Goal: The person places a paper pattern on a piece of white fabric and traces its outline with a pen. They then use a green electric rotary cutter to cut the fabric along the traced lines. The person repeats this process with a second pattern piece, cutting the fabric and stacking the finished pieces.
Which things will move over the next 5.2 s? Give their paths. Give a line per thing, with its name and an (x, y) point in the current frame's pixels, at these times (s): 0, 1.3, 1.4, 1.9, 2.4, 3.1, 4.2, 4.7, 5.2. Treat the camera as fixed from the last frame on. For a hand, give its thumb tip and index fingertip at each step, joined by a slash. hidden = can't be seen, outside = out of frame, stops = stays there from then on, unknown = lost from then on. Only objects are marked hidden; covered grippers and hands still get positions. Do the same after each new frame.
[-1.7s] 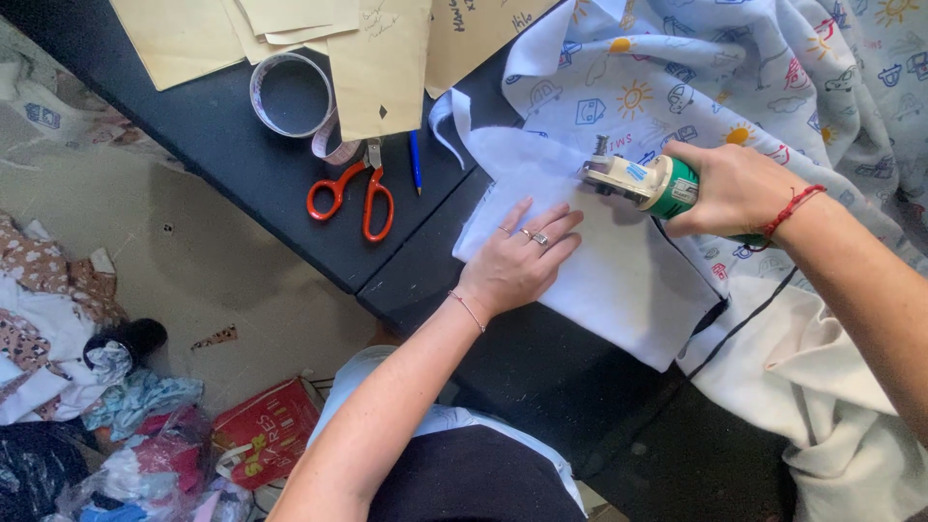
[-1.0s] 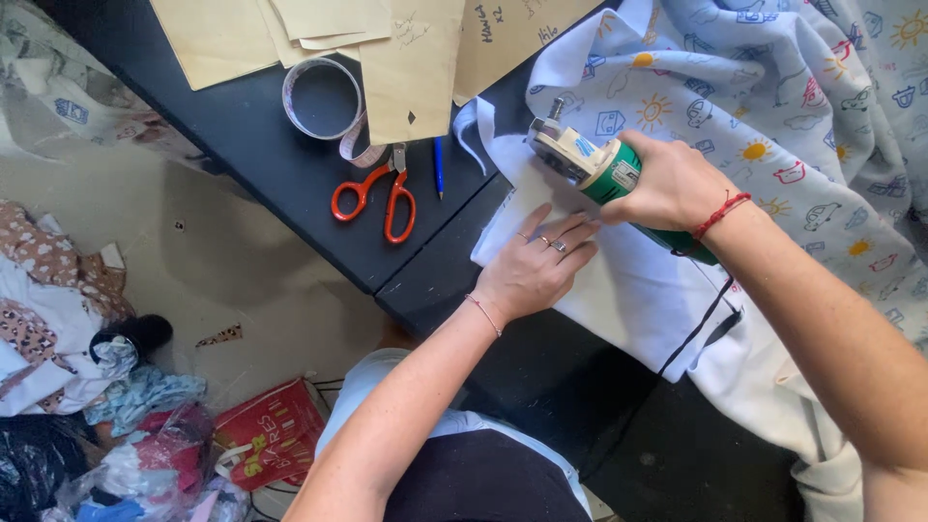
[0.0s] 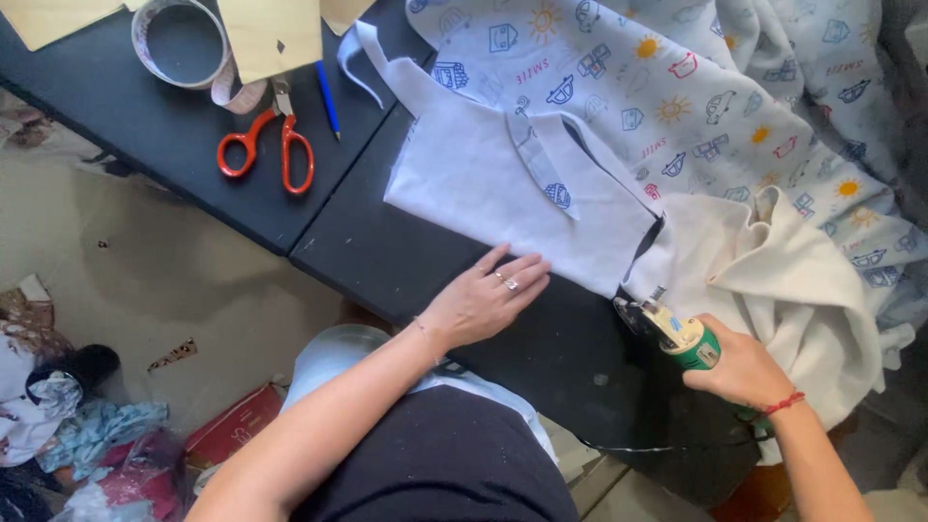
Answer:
green electric rotary cutter: (687, 342) (635, 278) (625, 275) (556, 255) (504, 237) (488, 276) (411, 256) (373, 204) (415, 151)
fabric scrap strips: (371, 61) (371, 61) (371, 61) (371, 61) (371, 61) (417, 165) (403, 178) (395, 172) (388, 151)
left hand: (521, 297)/(547, 280) (576, 332)/(606, 307) (577, 331)/(606, 307) (577, 327)/(606, 304) (537, 357)/(540, 347) (387, 217)/(399, 212) (363, 150)/(350, 159) (358, 144)/(348, 147) (332, 148)/(323, 153)
right hand: (691, 380)/(687, 336) (629, 315)/(629, 261) (621, 313)/(621, 258) (549, 293)/(557, 240) (500, 274)/(512, 221) (462, 295)/(502, 257) (375, 264)/(438, 246) (346, 191)/(407, 216) (382, 128)/(446, 156)

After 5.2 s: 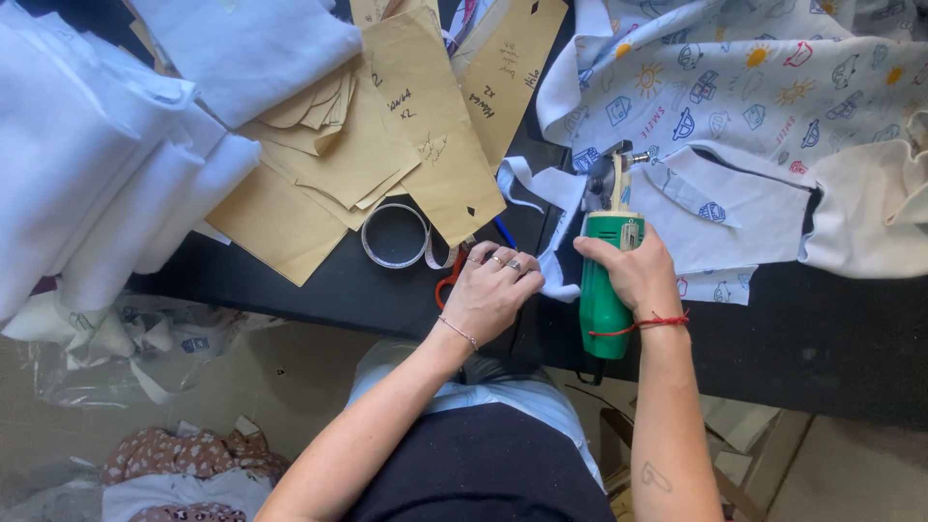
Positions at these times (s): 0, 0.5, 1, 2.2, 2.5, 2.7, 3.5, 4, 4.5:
green electric rotary cutter: (610, 254) (795, 377) (888, 378) (683, 249) (628, 215) hidden hidden hidden hidden
white cut fabric piece: (703, 218) (703, 218) (703, 218) (703, 218) (703, 218) (703, 218) (687, 224) (715, 227) (827, 219)
white cut fabric piece: (254, 51) (254, 51) (254, 51) (254, 51) (254, 51) (254, 51) (283, 12) (225, 36) (482, 231)
fabric scrap strips: (554, 246) (562, 248) (583, 188) outside (45, 318) hidden hidden hidden hidden
left hand: (540, 276)/(531, 281) (615, 253)/(594, 249) (694, 174)/(677, 164) outside (63, 325)/(27, 322) outside outside (275, 109)/(264, 96) (617, 355)/(614, 307)
right hand: (570, 244)/(614, 235) (752, 379)/(805, 355) (830, 366)/(909, 372) (617, 231)/(633, 213) (581, 265)/(605, 234) (551, 270)/(585, 226) (616, 246)/(610, 221) (642, 229)/(654, 224) (866, 270)/outside

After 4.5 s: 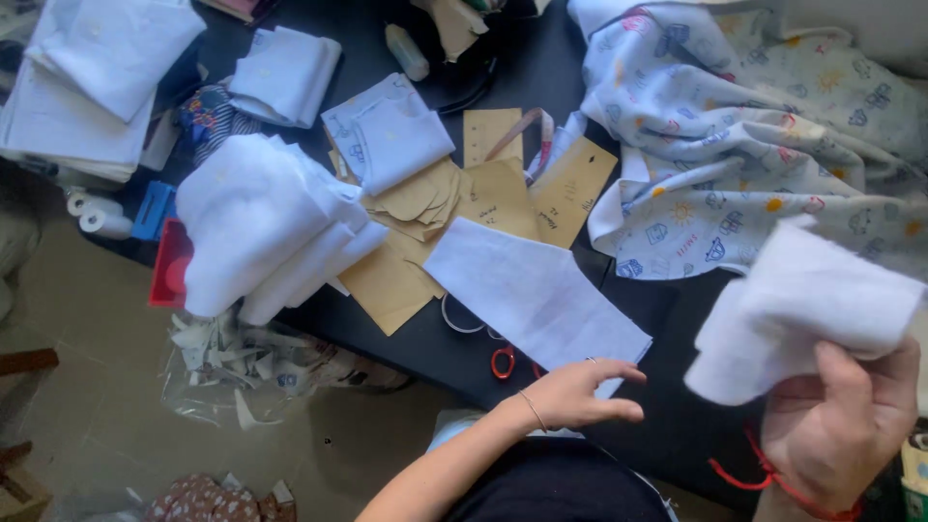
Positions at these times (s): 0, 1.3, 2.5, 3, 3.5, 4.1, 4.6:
white cut fabric piece: (798, 312) (580, 302) (503, 272) (495, 251) (395, 189) (234, 199) (292, 184)
white cut fabric piece: (536, 302) (578, 300) (498, 267) (495, 254) (402, 193) (252, 204) hidden
left hand: (639, 413)/(644, 381) (503, 246)/(488, 225) (449, 305)/(447, 301) (524, 314)/(518, 260) (365, 213)/(367, 197) (242, 248)/(254, 217) (657, 426)/(624, 421)
right hand: (823, 347)/(862, 305) (682, 361)/(707, 332) (529, 274)/(529, 256) (578, 314)/(574, 316) (599, 334)/(591, 336) (598, 336)/(592, 338) (628, 360)/(627, 375)

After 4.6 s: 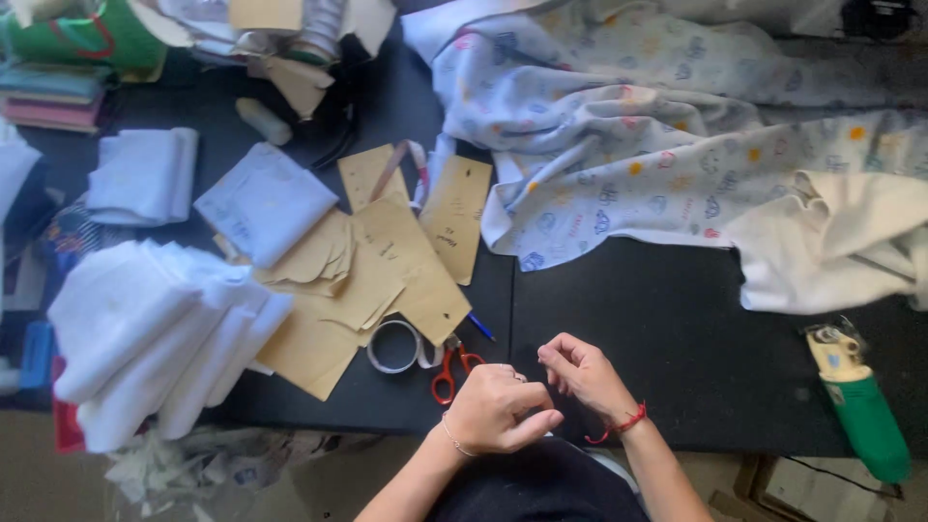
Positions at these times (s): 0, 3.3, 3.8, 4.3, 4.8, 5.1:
large printed fabric with white reverse: (682, 152) (779, 236) (766, 167) (719, 176) (577, 180) (577, 180)
left hand: (558, 412)/(532, 417) (604, 340)/(601, 329) (597, 213)/(580, 213) (570, 209)/(539, 213) (645, 222)/(635, 183) (598, 283)/(575, 248)

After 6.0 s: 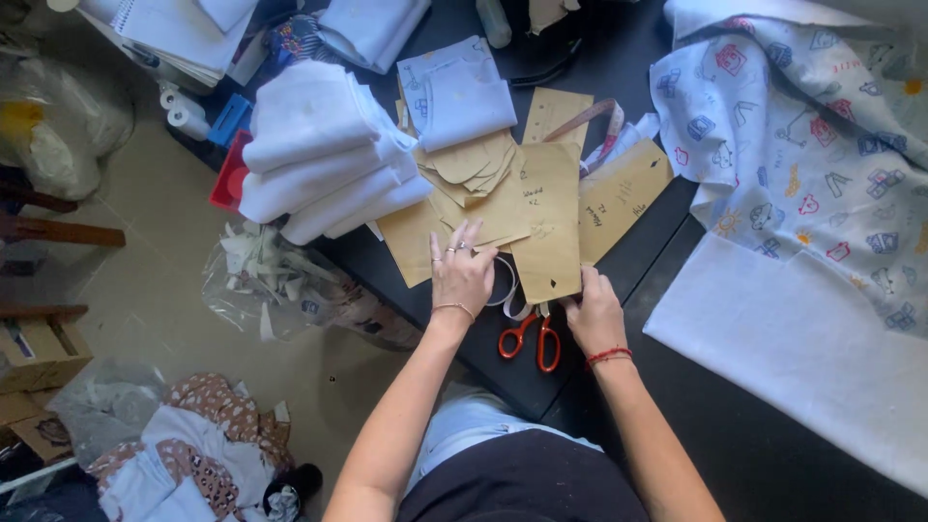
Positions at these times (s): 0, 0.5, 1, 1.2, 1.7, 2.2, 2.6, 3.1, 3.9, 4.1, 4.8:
blue pen with white cap: (615, 299) (634, 305) (541, 206) (610, 247) (651, 326) (784, 427) (927, 481) outside outside outside (766, 248)
tan paper pattern with pointed curved edge: (500, 218) (500, 218) (484, 193) (522, 176) (587, 194) (822, 303) (806, 360) (802, 345) (801, 343) (813, 341) (813, 341)
stack of tan paper patterns: (471, 181) (444, 179) (424, 177) (420, 177) (463, 177) (473, 186) stops
left hand: (493, 261)/(496, 251) (416, 202)/(416, 192) (399, 192)/(395, 183) (396, 195)/(393, 187) (451, 217)/(446, 203) (698, 363)/(706, 337) (729, 313)/(724, 282) (702, 307)/(687, 297) (778, 367)/(774, 301) (780, 373)/(778, 301) (774, 366)/(754, 304)
right hand: (564, 300)/(578, 274) (604, 276)/(589, 304) (513, 220)/(519, 214) (576, 245)/(578, 242) (626, 296)/(627, 294) (763, 399)/(767, 405) (878, 451)/(914, 448) (886, 431)/(902, 423) (876, 432)/(901, 433) outside (739, 259)/(740, 254)

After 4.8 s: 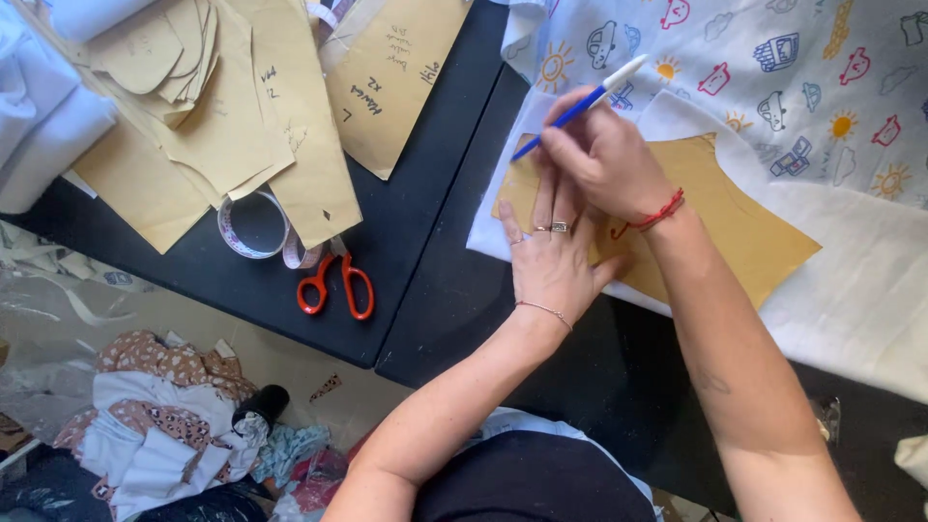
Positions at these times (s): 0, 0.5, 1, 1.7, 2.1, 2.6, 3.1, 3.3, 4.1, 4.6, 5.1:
green electric rotary cutter: (825, 423) (825, 423) (825, 423) (825, 423) (825, 423) (825, 423) (825, 423) (825, 423) (787, 482) (769, 502) (736, 459)
blue pen with white cap: (579, 109) (649, 142) (853, 185) outside (841, 353) (856, 363) (633, 288) (779, 359) (919, 461) stops
tan paper pattern with pointed curved edge: (667, 220) (667, 220) (667, 220) (667, 220) (667, 220) (667, 220) (667, 220) (667, 220) (653, 231) (311, 118) (339, 130)
left hand: (623, 258)/(596, 184) (624, 258)/(605, 186) (656, 234)/(668, 184) (719, 274)/(754, 232) (743, 289)/(786, 255) (649, 261)/(667, 256) (511, 212)/(519, 221) (509, 209)/(521, 218) (530, 217)/(502, 174) (231, 266)/(185, 269) (694, 347)/(727, 343)
right hand: (546, 134)/(548, 123) (607, 142)/(611, 130) (790, 164)/(792, 162) (881, 285)/(882, 283) (805, 322)/(814, 320) (780, 308)/(783, 296) (590, 269)/(583, 261) (720, 331)/(713, 323) (786, 475)/(829, 480) outside/(754, 492) (718, 451)/(747, 446)

